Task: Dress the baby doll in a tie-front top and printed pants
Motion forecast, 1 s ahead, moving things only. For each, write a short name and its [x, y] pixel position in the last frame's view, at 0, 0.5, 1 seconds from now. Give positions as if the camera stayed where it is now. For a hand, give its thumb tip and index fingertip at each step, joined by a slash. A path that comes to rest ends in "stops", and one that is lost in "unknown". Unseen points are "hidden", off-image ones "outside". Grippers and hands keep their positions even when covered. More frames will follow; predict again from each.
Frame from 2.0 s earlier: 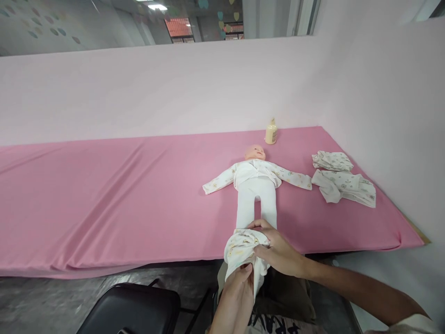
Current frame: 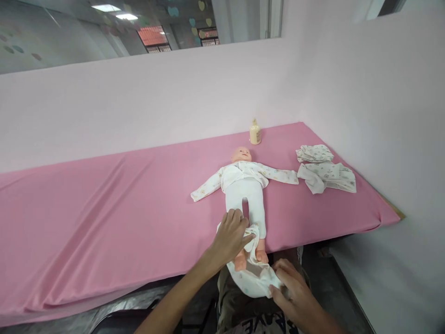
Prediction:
white printed baby pants: [252, 260] [240, 239] [241, 248]
left hand: [253, 232]/[248, 231] [228, 214]/[230, 213] [230, 215]/[226, 209]
right hand: [272, 286]/[273, 292] [282, 277]/[269, 280] [264, 239]/[257, 217]

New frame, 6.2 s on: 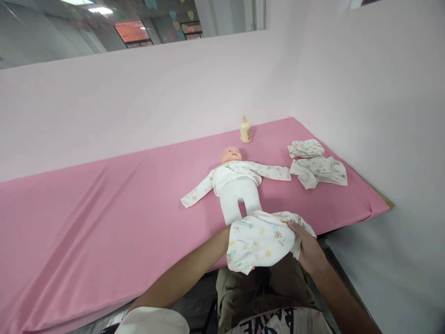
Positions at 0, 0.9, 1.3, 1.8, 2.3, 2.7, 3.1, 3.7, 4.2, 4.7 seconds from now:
white printed baby pants: [266, 240] [267, 246] [263, 253] [259, 263] [261, 267] [270, 267] [272, 263] [276, 246] [278, 250] [264, 237]
right hand: [288, 220]/[281, 217] [277, 238]/[269, 222] [262, 240]/[253, 235] [263, 250]/[255, 243] [264, 261]/[259, 255] [285, 250]/[279, 244] [285, 256]/[276, 253] [275, 231]/[268, 228] [278, 231]/[270, 227] [277, 253]/[274, 245]

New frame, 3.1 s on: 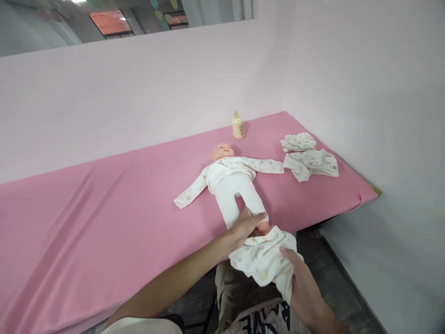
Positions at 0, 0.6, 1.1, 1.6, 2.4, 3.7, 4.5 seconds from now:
white printed baby pants: [267, 256] [271, 239] [273, 242] [259, 231] [265, 223] [257, 231] [252, 237]
left hand: [268, 213]/[259, 212] [272, 251]/[269, 228] [260, 244]/[271, 235] [246, 210]/[246, 212] [268, 239]/[263, 212] [246, 238]/[249, 211] [235, 245]/[232, 242]
right hand: [280, 248]/[271, 246] [269, 225]/[263, 223] [272, 224]/[265, 221] [272, 245]/[269, 238] [265, 248]/[255, 239] [270, 238]/[264, 207] [267, 220]/[267, 219]

